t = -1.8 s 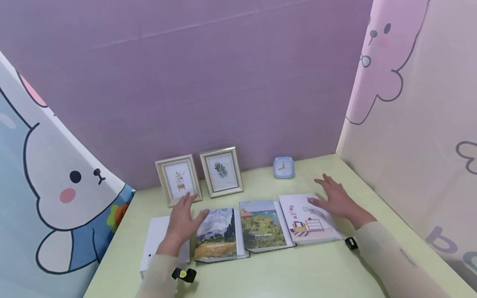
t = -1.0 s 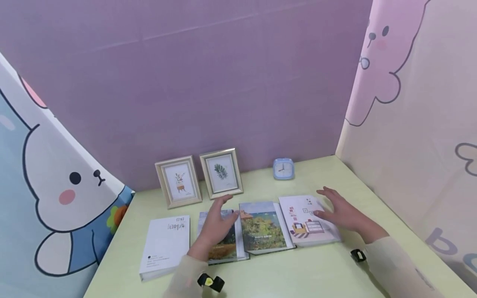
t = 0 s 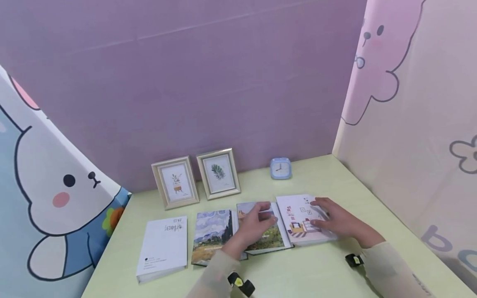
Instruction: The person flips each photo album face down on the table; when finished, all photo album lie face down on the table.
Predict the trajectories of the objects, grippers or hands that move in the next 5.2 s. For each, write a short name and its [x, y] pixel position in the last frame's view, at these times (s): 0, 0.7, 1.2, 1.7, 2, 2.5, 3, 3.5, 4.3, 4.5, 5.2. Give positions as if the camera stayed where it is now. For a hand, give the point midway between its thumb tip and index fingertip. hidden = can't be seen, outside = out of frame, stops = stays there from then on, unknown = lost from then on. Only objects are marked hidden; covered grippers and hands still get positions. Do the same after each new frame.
pink and white illustrated photo album: [305, 219] [305, 219] [306, 219] [306, 218] [305, 215] [303, 213] [300, 211] [301, 207] [315, 208] stops
left hand: [272, 211] [284, 218] [288, 222] [289, 219] [289, 215] [291, 213] [292, 213] [296, 215] [308, 227] stops
right hand: [310, 212] [312, 216] [312, 215] [312, 216] [310, 214] [308, 214] [305, 211] [307, 208] [322, 194] [325, 193] [328, 197]

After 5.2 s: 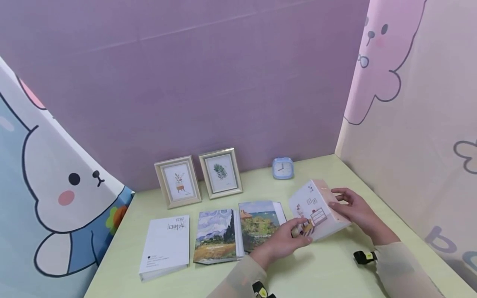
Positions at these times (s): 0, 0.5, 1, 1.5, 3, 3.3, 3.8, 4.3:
left hand: [309, 229] [311, 232] [312, 235] [312, 235] [274, 217] [265, 217] [251, 221] [244, 222]
right hand: [330, 197] [330, 202] [332, 207] [331, 209] [313, 200] [306, 202] [291, 209] [278, 220]

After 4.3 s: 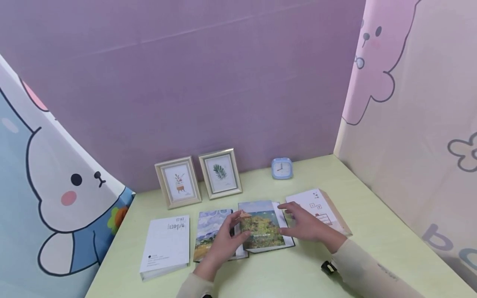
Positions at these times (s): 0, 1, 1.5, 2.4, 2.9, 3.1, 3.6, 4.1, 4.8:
left hand: [243, 221] [243, 229] [243, 225] [242, 220] [246, 223] [250, 224] [254, 227] [260, 233] [262, 240]
right hand: [277, 219] [272, 232] [271, 232] [267, 232] [266, 227] [266, 225] [268, 219] [276, 207] [278, 209]

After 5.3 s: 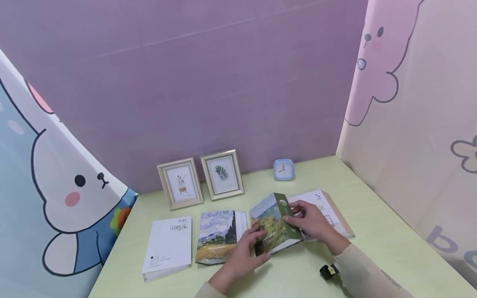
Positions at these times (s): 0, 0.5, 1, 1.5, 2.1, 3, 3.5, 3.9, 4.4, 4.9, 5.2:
left hand: [267, 243] [267, 243] [264, 243] [262, 244] [262, 245] [232, 227] [208, 229] [204, 231] [201, 233] stops
right hand: [284, 213] [286, 218] [286, 220] [283, 224] [283, 225] [263, 222] [247, 228] [239, 233] [234, 241] [235, 248] [235, 248]

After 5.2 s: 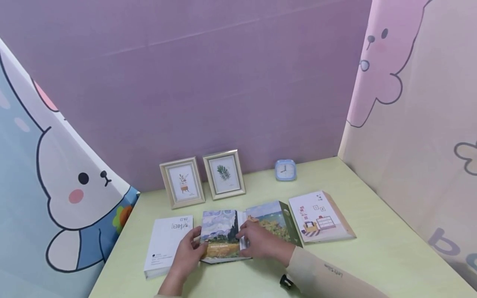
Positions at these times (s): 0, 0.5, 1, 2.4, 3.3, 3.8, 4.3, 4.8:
wheat field painting photo album: [224, 236] [223, 233] [222, 230] [222, 228] [230, 228] [231, 228] [231, 230] [229, 231]
left hand: [203, 235] [199, 227] [198, 225] [209, 227] [219, 234] [220, 234] [221, 237] [222, 241]
right hand: [235, 248] [233, 245] [231, 242] [226, 228] [235, 218] [238, 219] [241, 221] [243, 226]

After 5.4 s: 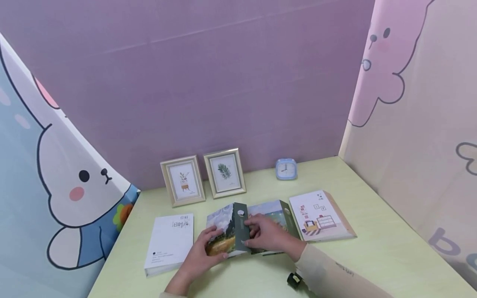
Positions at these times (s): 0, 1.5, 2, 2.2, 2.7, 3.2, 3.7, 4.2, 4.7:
left hand: [224, 244] [221, 246] [220, 243] [214, 239] [185, 232] [159, 236] [146, 239] [147, 242] [148, 245]
right hand: [243, 234] [240, 244] [238, 242] [234, 239] [215, 240] [204, 249] [193, 254] [185, 259] [184, 264]

